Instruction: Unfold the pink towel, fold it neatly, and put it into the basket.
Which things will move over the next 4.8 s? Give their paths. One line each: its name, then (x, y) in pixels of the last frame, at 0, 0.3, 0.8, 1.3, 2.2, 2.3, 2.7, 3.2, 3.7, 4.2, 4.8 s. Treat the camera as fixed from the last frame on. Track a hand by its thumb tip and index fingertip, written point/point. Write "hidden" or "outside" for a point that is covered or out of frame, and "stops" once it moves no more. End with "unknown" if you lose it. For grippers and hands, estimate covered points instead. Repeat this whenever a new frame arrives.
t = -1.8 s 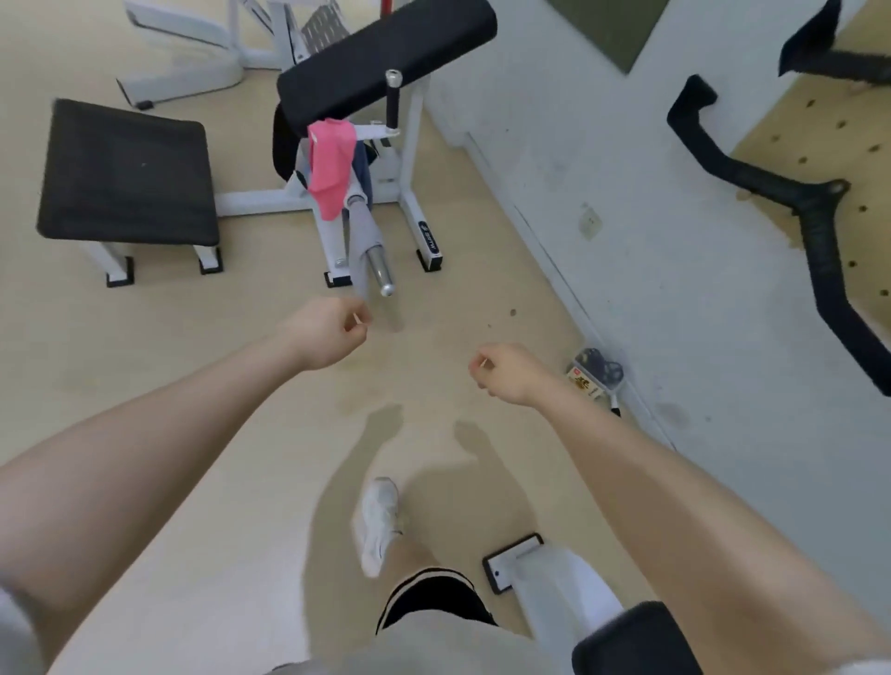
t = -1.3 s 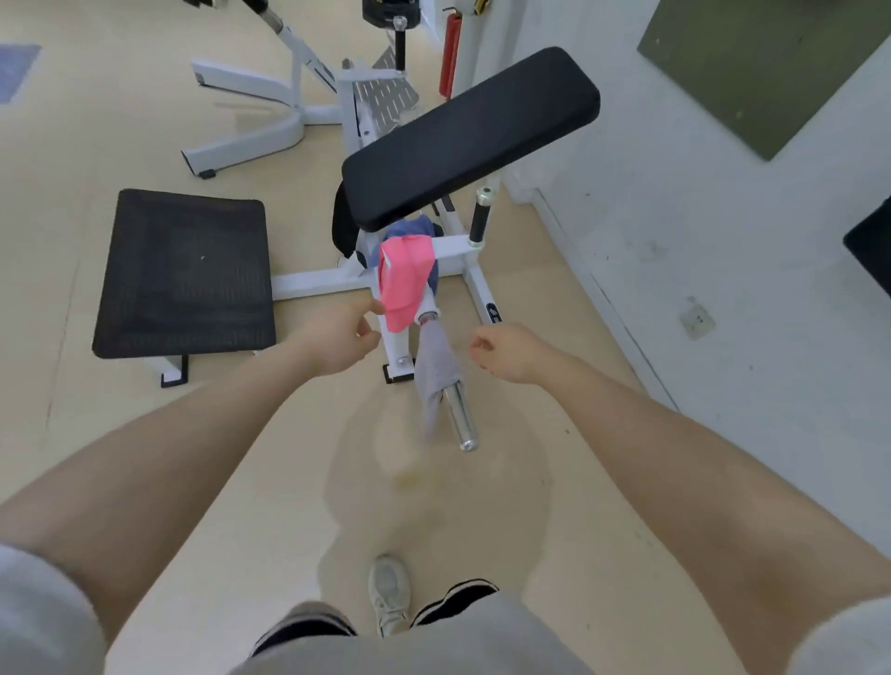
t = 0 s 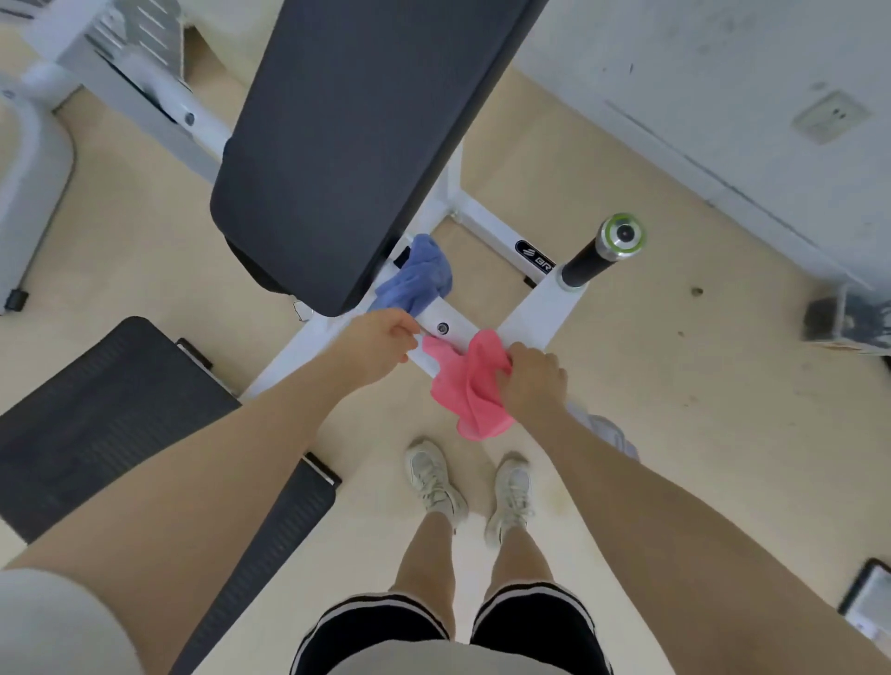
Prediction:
pink towel: (471, 385) (498, 369) outside outside outside outside outside outside outside outside outside
left hand: (407, 336)/(422, 331) (497, 310)/(532, 308) outside outside outside outside outside outside outside outside outside
right hand: (500, 365)/(506, 367) (552, 362)/(566, 373) outside outside outside outside outside outside outside outside outside

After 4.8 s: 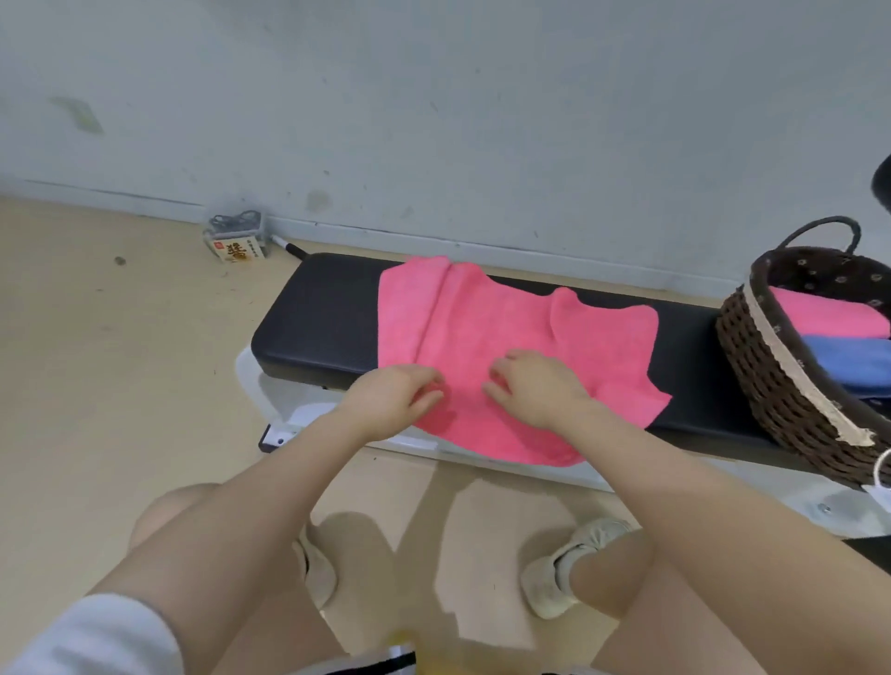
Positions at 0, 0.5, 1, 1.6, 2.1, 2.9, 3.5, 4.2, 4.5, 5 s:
pink towel: (515, 348) (497, 372) (477, 352) (396, 361) (397, 374) (425, 341) (430, 337) (454, 342) (452, 331) (491, 365)
left hand: (439, 385)/(443, 377) (404, 283)/(398, 262) (373, 269)/(354, 283) (264, 322)/(262, 334) (265, 327)/(273, 318) (578, 332)/(583, 330) (574, 333)/(585, 305) (597, 314)/(597, 288) (560, 275)/(574, 257) (379, 259)/(376, 259)
right hand: (484, 381)/(496, 375) (419, 277)/(408, 262) (409, 260)/(400, 260) (353, 241)/(340, 241) (307, 285)/(296, 254) (600, 365)/(611, 364) (631, 335)/(618, 337) (692, 309)/(680, 301) (642, 285)/(629, 267) (474, 276)/(471, 276)

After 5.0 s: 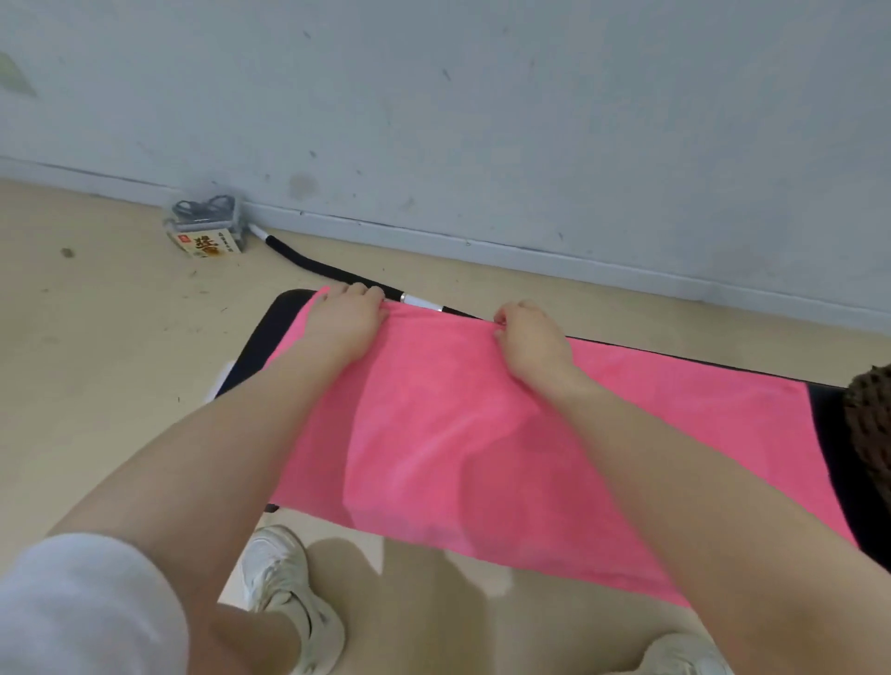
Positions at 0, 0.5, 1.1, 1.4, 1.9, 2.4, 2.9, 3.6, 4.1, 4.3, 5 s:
pink towel: (529, 452) (492, 463) (444, 483) (421, 477) (401, 455) (543, 446) (572, 472) (565, 464) (572, 461) (570, 461) (572, 468)
left hand: (378, 301)/(373, 295) (308, 327)/(301, 313) (250, 453)/(201, 437) (213, 429)/(204, 437) (215, 357)/(196, 365) (573, 515)/(597, 522) (751, 636)/(747, 628) (611, 379)/(625, 344) (629, 378)/(623, 355) (630, 377)/(625, 350) (561, 330)/(558, 324)
right hand: (507, 328)/(501, 324) (358, 327)/(342, 324) (300, 326)/(289, 328) (322, 297)/(309, 300) (313, 252)/(310, 254) (627, 369)/(622, 365) (774, 451)/(746, 444) (706, 392)/(705, 386) (732, 389)/(706, 381) (717, 382)/(686, 365) (767, 419)/(753, 426)

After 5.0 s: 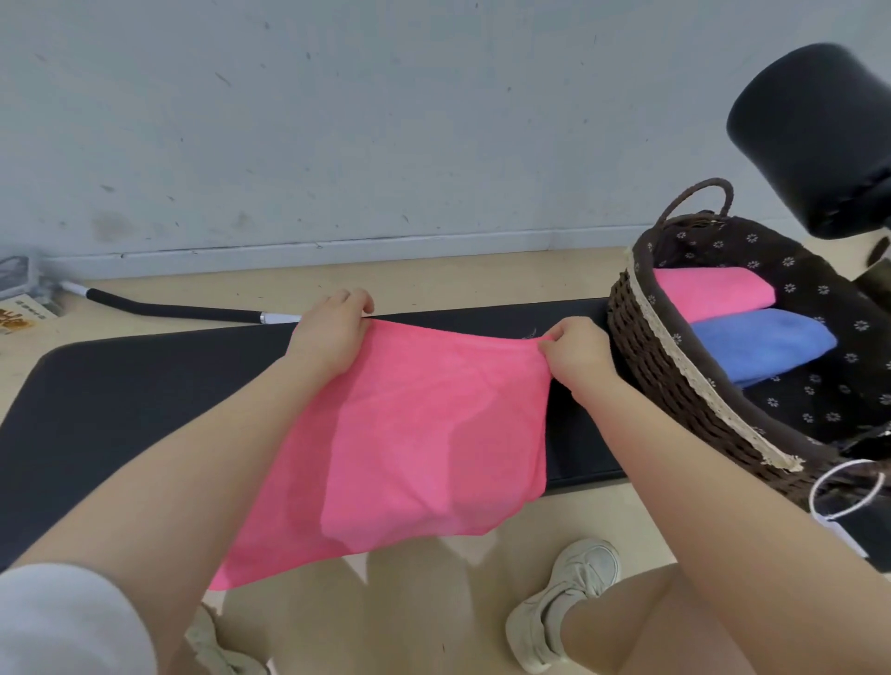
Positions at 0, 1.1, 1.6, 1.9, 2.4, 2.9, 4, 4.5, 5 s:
pink towel: (404, 438) (402, 423) (409, 419) (407, 423) (409, 420) (404, 425) (401, 423) (407, 438) (404, 430)
left hand: (363, 314)/(363, 308) (372, 333)/(371, 313) (416, 406)/(397, 351) (402, 413)/(385, 359) (390, 421)/(360, 366) (376, 494)/(377, 418) (368, 518)/(355, 426) (299, 456)/(287, 427) (265, 513)/(264, 541)
right hand: (551, 342)/(543, 352) (514, 320)/(494, 321) (494, 376)/(510, 389) (507, 375)/(510, 385) (529, 378)/(533, 385) (523, 437)/(556, 441) (415, 487)/(408, 416) (575, 451)/(588, 504) (533, 477)/(525, 475)

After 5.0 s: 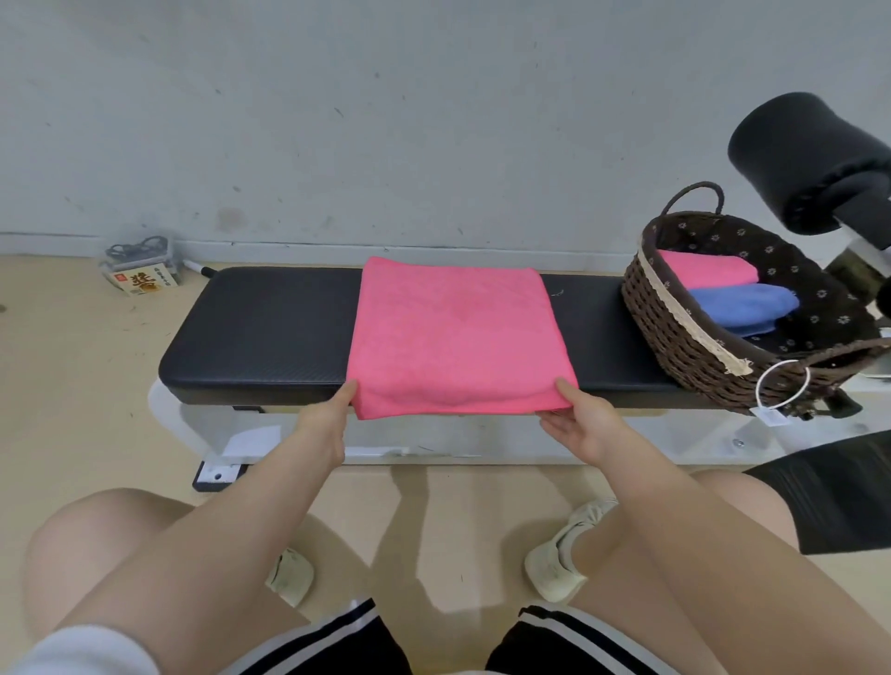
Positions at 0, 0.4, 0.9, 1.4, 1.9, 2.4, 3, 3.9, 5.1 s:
pink towel: (459, 337) (462, 333) (478, 339) (480, 330) (477, 332) (477, 333) (476, 328) (484, 327) (444, 321)
left hand: (359, 377)/(353, 402) (373, 372)/(367, 380) (360, 373)/(388, 351) (368, 330)/(387, 330) (387, 276)/(396, 291) (390, 278)/(379, 294) (440, 327)/(418, 287) (489, 331)/(483, 292) (397, 302)/(407, 280)
right hand: (551, 384)/(546, 390) (566, 358)/(570, 367) (613, 381)/(594, 347) (595, 338)/(588, 337) (575, 298)/(580, 309) (568, 304)/(573, 308) (458, 327)/(466, 295) (554, 316)/(560, 321) (404, 321)/(410, 307)

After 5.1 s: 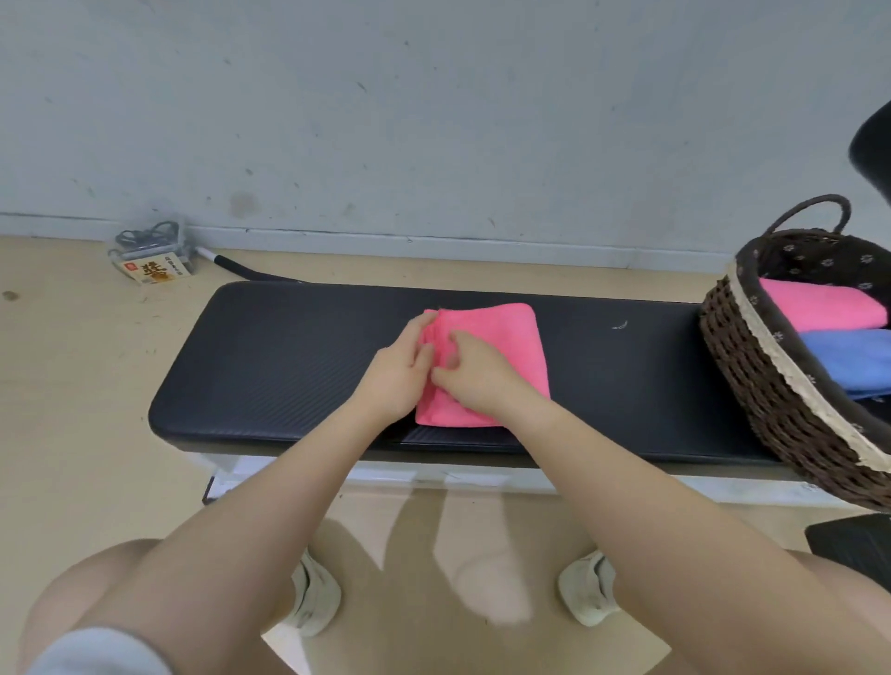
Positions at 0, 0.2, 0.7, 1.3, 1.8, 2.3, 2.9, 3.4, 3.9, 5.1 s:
pink towel: (484, 365) (478, 365) (489, 367) (511, 362) (473, 364) (476, 374) (530, 382) outside outside outside
left hand: (428, 341)/(440, 311) (454, 350)/(446, 328) (472, 364)/(456, 316) (511, 411)/(498, 322) (439, 344)/(461, 324) (464, 347)/(452, 332) (493, 360)/(485, 340) (813, 276)/(805, 234) outside/(863, 361) (727, 377)/(720, 375)
right hand: (436, 366)/(442, 343) (470, 353)/(466, 317) (538, 349)/(550, 358) (538, 365)/(546, 343) (465, 363)/(451, 333) (484, 361)/(500, 337) (553, 416)/(547, 401) outside outside (766, 292)/(763, 307)

